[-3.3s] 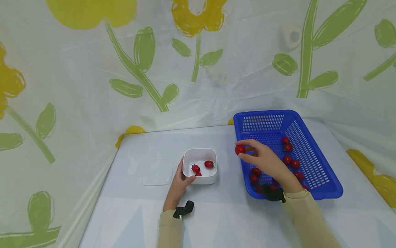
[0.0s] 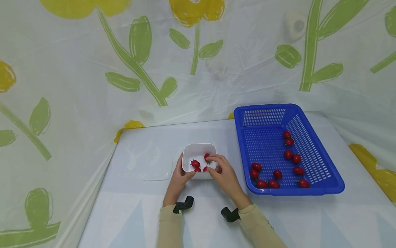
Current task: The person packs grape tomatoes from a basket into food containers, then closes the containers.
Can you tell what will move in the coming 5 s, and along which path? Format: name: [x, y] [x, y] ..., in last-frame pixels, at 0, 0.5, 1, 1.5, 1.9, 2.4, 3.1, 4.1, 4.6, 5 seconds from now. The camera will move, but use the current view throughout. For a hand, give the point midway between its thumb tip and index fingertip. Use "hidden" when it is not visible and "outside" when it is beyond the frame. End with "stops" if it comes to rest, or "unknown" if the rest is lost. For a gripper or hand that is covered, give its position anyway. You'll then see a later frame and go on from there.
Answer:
right hand: [205, 164] [207, 165] [206, 169] [227, 160] [247, 156] [256, 160] [254, 165] stops

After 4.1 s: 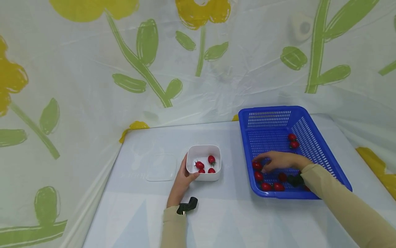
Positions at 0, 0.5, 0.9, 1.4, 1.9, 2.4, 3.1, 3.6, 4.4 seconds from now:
red grape tomato: [257, 165] [258, 167] [258, 166] [264, 158] [257, 155] [238, 154] [214, 157] [213, 159] [214, 165]
right hand: [257, 167] [257, 168] [257, 166] [263, 158] [256, 157] [235, 156] [212, 158] [209, 161] [210, 163]

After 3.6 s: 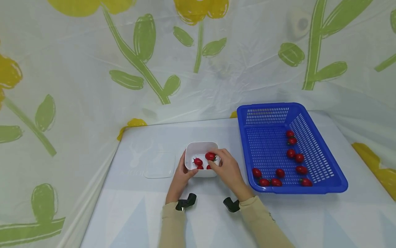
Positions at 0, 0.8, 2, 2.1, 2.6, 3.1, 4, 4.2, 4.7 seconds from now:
red grape tomato: [257, 173] [257, 173] [257, 173] [257, 173] [257, 173] [257, 173] [258, 169] [259, 166] [258, 149]
right hand: [208, 158] [208, 160] [218, 159] [223, 161] [252, 165] [256, 170] [255, 171] [255, 168] [254, 151]

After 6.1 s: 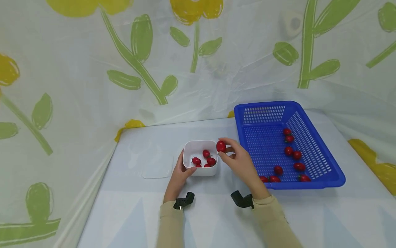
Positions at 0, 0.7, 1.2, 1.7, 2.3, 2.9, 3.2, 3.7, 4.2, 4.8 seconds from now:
red grape tomato: [221, 147] [210, 153] [207, 152] [205, 154] [203, 160] stops
right hand: [218, 147] [207, 152] [205, 153] [203, 155] [202, 156] [203, 156] [204, 155] [210, 149] [231, 146] [246, 154]

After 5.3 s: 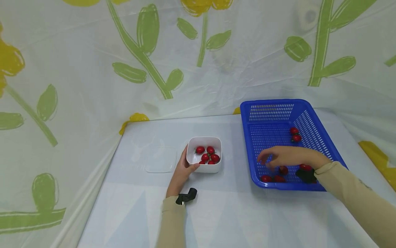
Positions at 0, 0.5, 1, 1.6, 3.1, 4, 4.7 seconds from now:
red grape tomato: [266, 179] [266, 179] [262, 177] [262, 178] [263, 147] [242, 135] [216, 137]
right hand: [262, 165] [262, 175] [261, 177] [262, 180] [260, 148] [239, 133] [215, 137]

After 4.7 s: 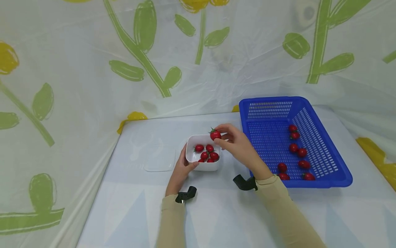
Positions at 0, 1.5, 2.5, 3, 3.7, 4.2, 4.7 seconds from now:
red grape tomato: [215, 135] [194, 157] stops
right hand: [214, 135] [203, 151] [205, 151] [207, 149] [237, 151] [259, 153] [272, 163]

